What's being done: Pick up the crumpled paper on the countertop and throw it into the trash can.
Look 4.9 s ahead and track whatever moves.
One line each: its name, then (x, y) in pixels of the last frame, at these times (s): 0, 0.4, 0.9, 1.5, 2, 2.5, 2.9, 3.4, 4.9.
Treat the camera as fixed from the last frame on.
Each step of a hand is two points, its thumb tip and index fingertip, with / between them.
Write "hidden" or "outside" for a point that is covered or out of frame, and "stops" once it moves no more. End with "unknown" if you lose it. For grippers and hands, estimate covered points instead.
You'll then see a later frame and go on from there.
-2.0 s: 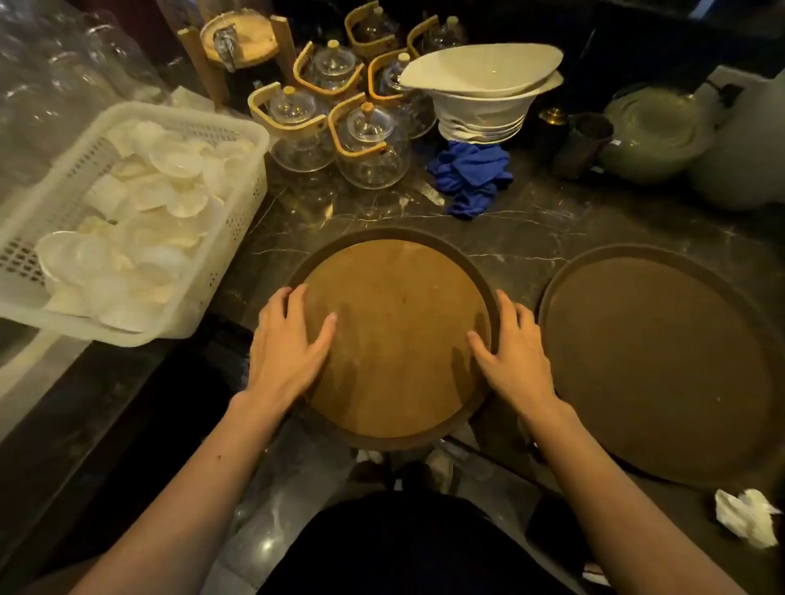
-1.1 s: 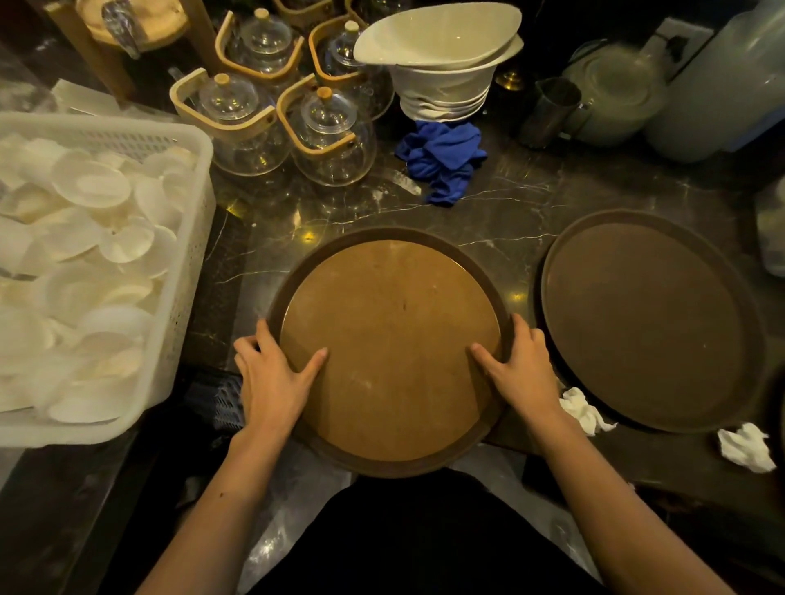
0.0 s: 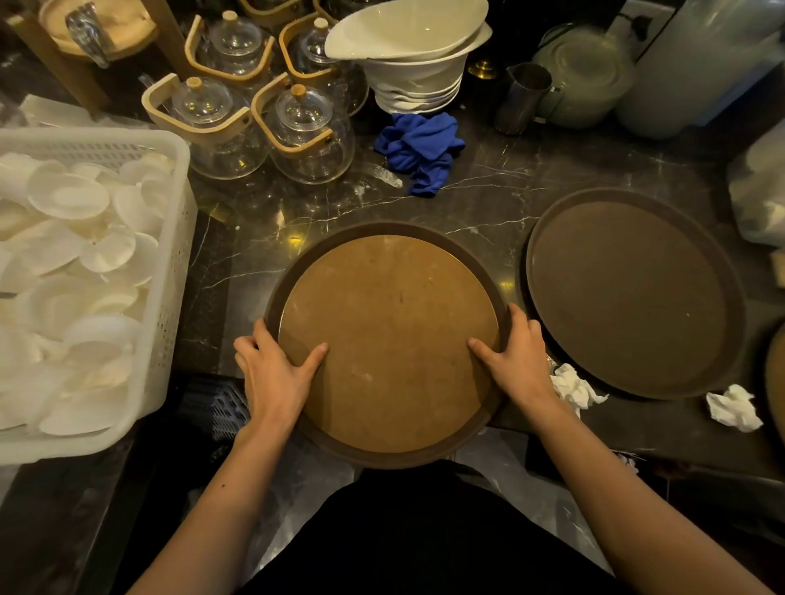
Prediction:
round tray with tan liner: (388, 345) (407, 337) (416, 332) stops
crumpled white paper: (574, 389) (574, 389) (574, 389) (574, 389) (585, 396) (674, 484) outside outside (608, 479)
crumpled white paper: (734, 409) (734, 409) (734, 409) (734, 409) (732, 415) outside outside outside (641, 497)
left hand: (327, 345)/(257, 319) (346, 328)/(288, 293) (413, 330)/(369, 283) (618, 415)/(598, 359) (607, 407)/(601, 388) (693, 510)/(700, 491) outside outside (621, 492)/(613, 474)
right hand: (467, 341)/(510, 303) (487, 350)/(535, 318) (514, 354)/(553, 319) (722, 396)/(761, 363) (725, 421)/(726, 393) outside outside outside (638, 503)/(647, 484)

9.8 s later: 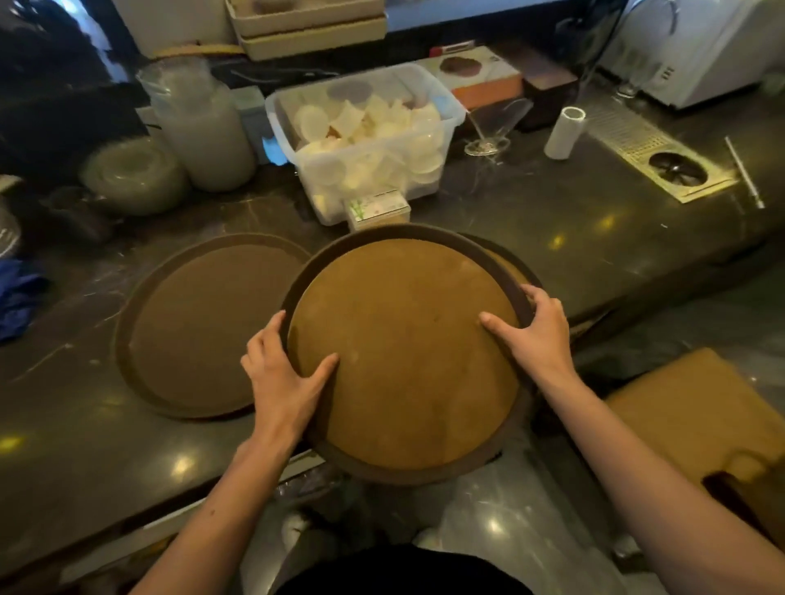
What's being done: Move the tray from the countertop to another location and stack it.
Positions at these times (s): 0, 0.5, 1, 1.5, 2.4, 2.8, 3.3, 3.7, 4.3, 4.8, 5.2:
round tray with tan liner: (407, 353) (448, 335) (455, 328) (453, 322) (448, 336) (417, 334) (273, 364) (231, 346) (235, 324) stops
left hand: (337, 356)/(282, 310) (388, 318)/(351, 275) (403, 319)/(364, 280) (400, 318)/(360, 287) (391, 323)/(345, 299) (352, 345)/(293, 326) (187, 391)/(118, 394) (152, 361)/(89, 361) (165, 343)/(105, 345) stops
right hand: (481, 311)/(520, 282) (529, 302)/(561, 295) (524, 298)/(553, 285) (520, 292)/(545, 276) (525, 331)/(556, 331) (495, 315)/(525, 304) (336, 322)/(368, 302) (296, 311)/(337, 292) (293, 292)/(330, 276) stops

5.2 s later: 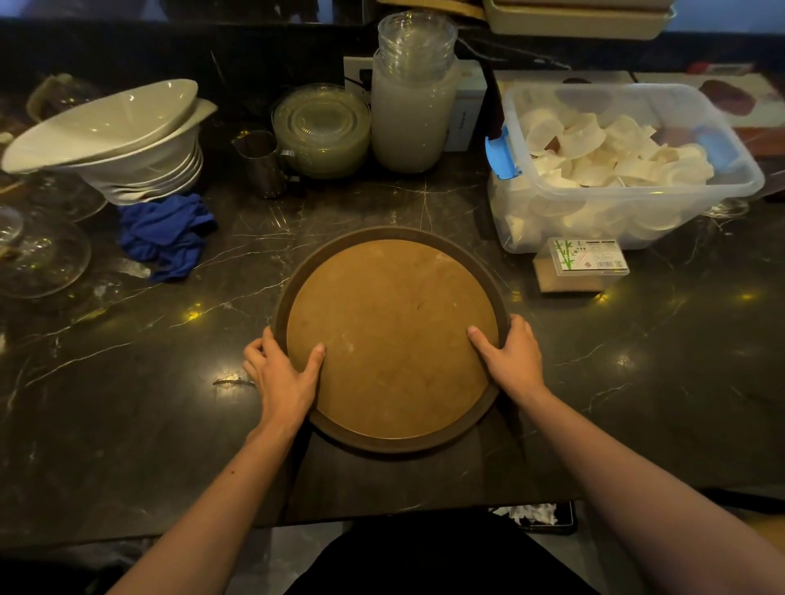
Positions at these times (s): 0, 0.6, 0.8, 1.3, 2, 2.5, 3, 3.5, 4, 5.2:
round tray with tan liner: (392, 339) (393, 339) (393, 339) (391, 346) (279, 443) outside hidden hidden hidden hidden
left hand: (325, 347)/(268, 327) (308, 312)/(275, 314) (305, 311)/(277, 321) (301, 320)/(272, 328) (123, 481)/(80, 503) unknown
right hand: (470, 326)/(500, 316) (487, 304)/(501, 316) (481, 310)/(502, 324) (481, 319)/(505, 323) (375, 307)/(391, 310) outside unknown

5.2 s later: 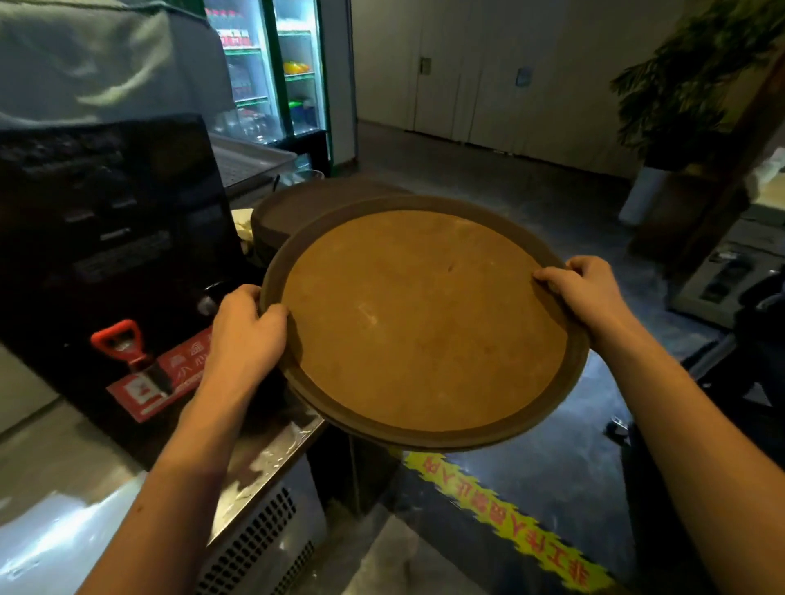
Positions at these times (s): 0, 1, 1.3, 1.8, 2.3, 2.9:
round tray with tan liner: (424, 321) (352, 225) (345, 232) (350, 241) (348, 228) (355, 194)
left hand: (282, 299)/(284, 297) (283, 225)/(275, 235) (282, 228)/(262, 231) (286, 234)/(283, 244) (316, 224)/(289, 205) (374, 218)/(359, 205)
right hand: (532, 268)/(543, 280) (397, 173)/(402, 182) (386, 173)/(393, 183) (395, 183)/(399, 181) (414, 188)/(408, 184) (477, 199)/(485, 187)

